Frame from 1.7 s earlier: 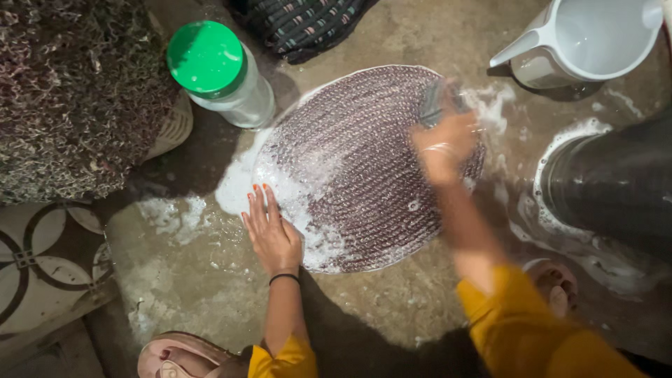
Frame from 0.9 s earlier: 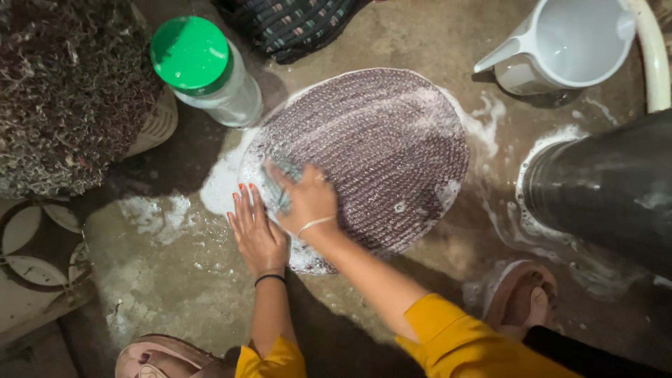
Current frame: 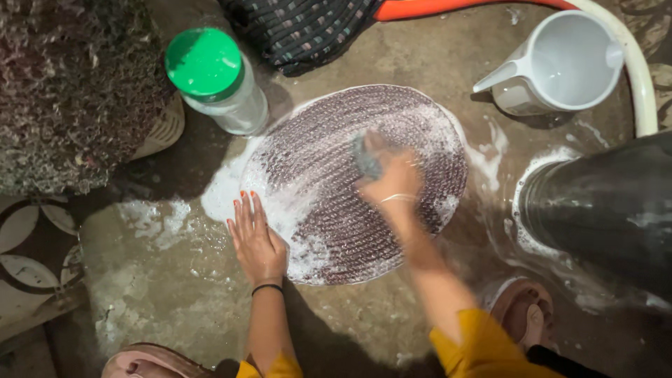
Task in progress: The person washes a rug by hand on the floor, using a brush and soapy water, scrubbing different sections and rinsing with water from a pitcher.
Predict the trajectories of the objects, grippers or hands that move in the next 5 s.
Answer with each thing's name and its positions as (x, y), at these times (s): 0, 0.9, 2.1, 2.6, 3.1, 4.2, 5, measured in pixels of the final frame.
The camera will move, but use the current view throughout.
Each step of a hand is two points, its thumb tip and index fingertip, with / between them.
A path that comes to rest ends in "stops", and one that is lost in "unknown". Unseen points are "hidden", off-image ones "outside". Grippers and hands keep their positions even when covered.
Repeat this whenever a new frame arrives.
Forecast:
dark grey-green scrub brush: (368, 156) (419, 124) (349, 174) (328, 164) (443, 126) (353, 164) (454, 138)
right hand: (364, 179)/(367, 134) (401, 153)/(426, 104) (512, 34)/(503, 68) (309, 189)/(327, 134) (410, 128)/(447, 97) (352, 185)/(356, 144) (427, 148)/(470, 110)

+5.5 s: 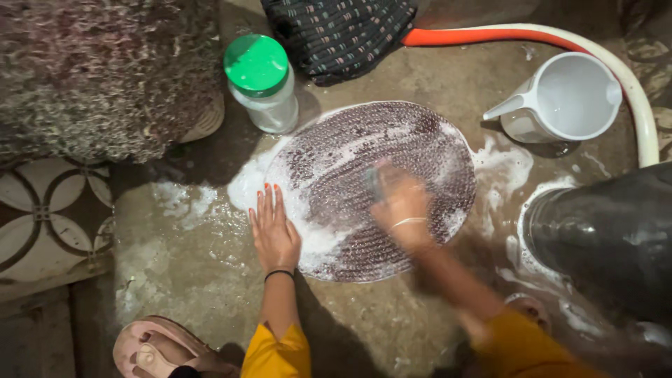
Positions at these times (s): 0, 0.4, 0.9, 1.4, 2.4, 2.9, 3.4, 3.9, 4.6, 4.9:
dark grey-green scrub brush: (378, 184) (369, 208) (475, 212) (429, 215) (351, 243) (423, 204) (462, 189) (420, 181) (461, 172) (492, 174)
left hand: (285, 221)/(276, 185) (291, 211)/(276, 185) (317, 246)/(280, 196) (317, 274)/(281, 204) (313, 272)/(283, 205) (316, 275)/(284, 207) (315, 279)/(283, 209) (311, 275)/(284, 210) (312, 275)/(285, 207) (317, 276)/(286, 207)
right hand: (378, 209)/(384, 166) (365, 225)/(389, 184) (444, 228)/(476, 190) (419, 241)/(428, 198) (353, 262)/(362, 220) (403, 223)/(428, 185) (433, 201)/(466, 163) (406, 202)/(429, 160) (440, 188)/(474, 147) (466, 181)/(513, 151)

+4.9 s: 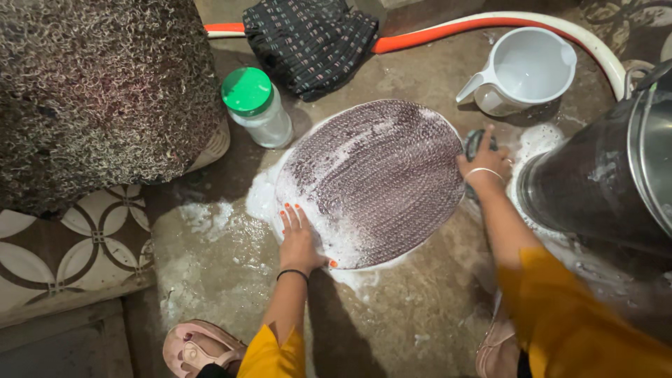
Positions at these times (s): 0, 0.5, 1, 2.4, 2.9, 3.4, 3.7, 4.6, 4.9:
dark grey-green scrub brush: (478, 146) (404, 170) (404, 170) (404, 170) (404, 170) (365, 179) (343, 192) (444, 134) (317, 209)
white plastic pitcher: (525, 71) (525, 71) (472, 60) (386, 80) (472, 54) (459, 64) stops
right hand: (457, 158)/(494, 122) (454, 111)/(442, 113) (458, 101)/(453, 91) (393, 123)/(393, 102) (455, 87)/(447, 91) (360, 198)/(366, 156) (352, 211)/(344, 176) (419, 152)/(436, 115) (321, 224)/(314, 181)

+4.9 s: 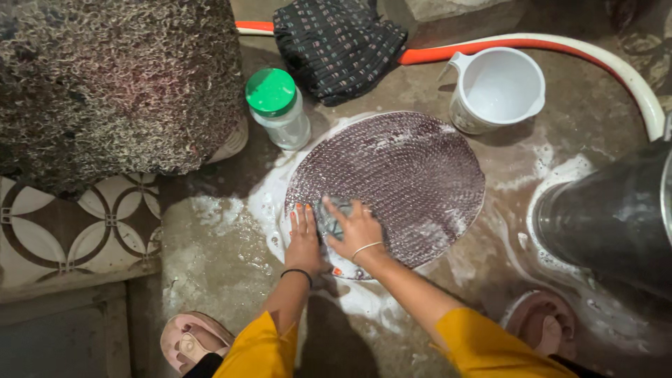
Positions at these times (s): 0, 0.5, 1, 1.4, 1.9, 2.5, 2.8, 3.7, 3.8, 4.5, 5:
dark grey-green scrub brush: (332, 218) (400, 175) (468, 162) (352, 212) (364, 209) (445, 185) (365, 246) (459, 173) (466, 168) (474, 165) (422, 200)
left hand: (330, 268)/(306, 208) (336, 271)/(307, 207) (334, 271)/(306, 206) (334, 269)/(309, 205) (338, 268)/(310, 206) (339, 267)/(308, 203) (332, 253)/(306, 201) (340, 262)/(309, 202) stops
right hand: (334, 234)/(332, 190) (386, 192)/(407, 161) (433, 175)/(458, 141) (350, 230)/(349, 190) (362, 227)/(369, 189) (425, 194)/(447, 157) (371, 264)/(357, 223) (444, 193)/(455, 154) (442, 186)/(460, 149) (448, 180)/(471, 144) (415, 223)/(426, 188)

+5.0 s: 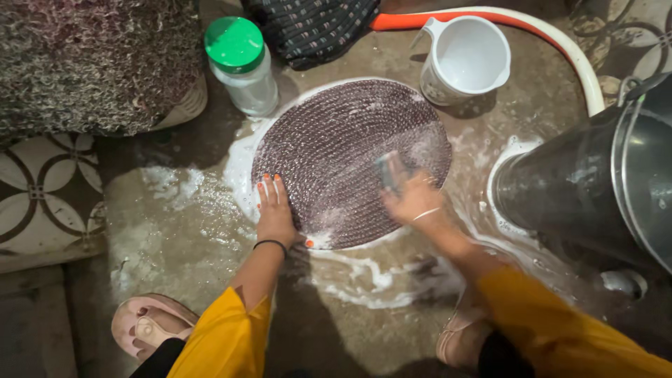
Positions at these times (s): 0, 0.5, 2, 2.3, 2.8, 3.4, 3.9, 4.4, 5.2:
dark grey-green scrub brush: (390, 175) (339, 229) (361, 194) (379, 173) (413, 151) (411, 147) (366, 173) (367, 156) (350, 180)
left hand: (308, 242)/(274, 177) (308, 242)/(274, 178) (302, 234)/(274, 180) (301, 230)/(274, 176) (290, 224)/(274, 177) (285, 221)/(275, 180) (308, 242)/(275, 181) (310, 252)/(274, 183) (298, 231)/(275, 180)
right hand: (382, 198)/(394, 164) (345, 243)/(338, 201) (365, 219)/(353, 179) (374, 192)/(377, 149) (396, 174)/(401, 130) (396, 173)/(397, 131) (359, 198)/(358, 154) (361, 181)/(387, 116) (468, 89)/(463, 88)

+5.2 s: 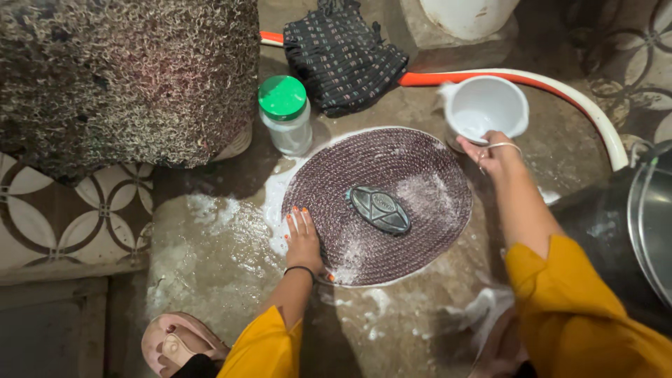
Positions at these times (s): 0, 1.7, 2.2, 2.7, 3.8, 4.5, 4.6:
white plastic pitcher: (485, 111) outside (649, 228) (598, 202) outside (457, 134) (472, 135)
left hand: (321, 257)/(304, 209) (447, 125)/(448, 122) (636, 196)/(646, 148) (608, 205)/(613, 162) (555, 151)/(555, 144) (374, 159)/(374, 152) (359, 183)/(348, 169)
right hand: (485, 135)/(482, 133) outside (627, 186)/(638, 178) (616, 219)/(645, 188) outside (486, 150)/(477, 123) (491, 157)/(494, 131)

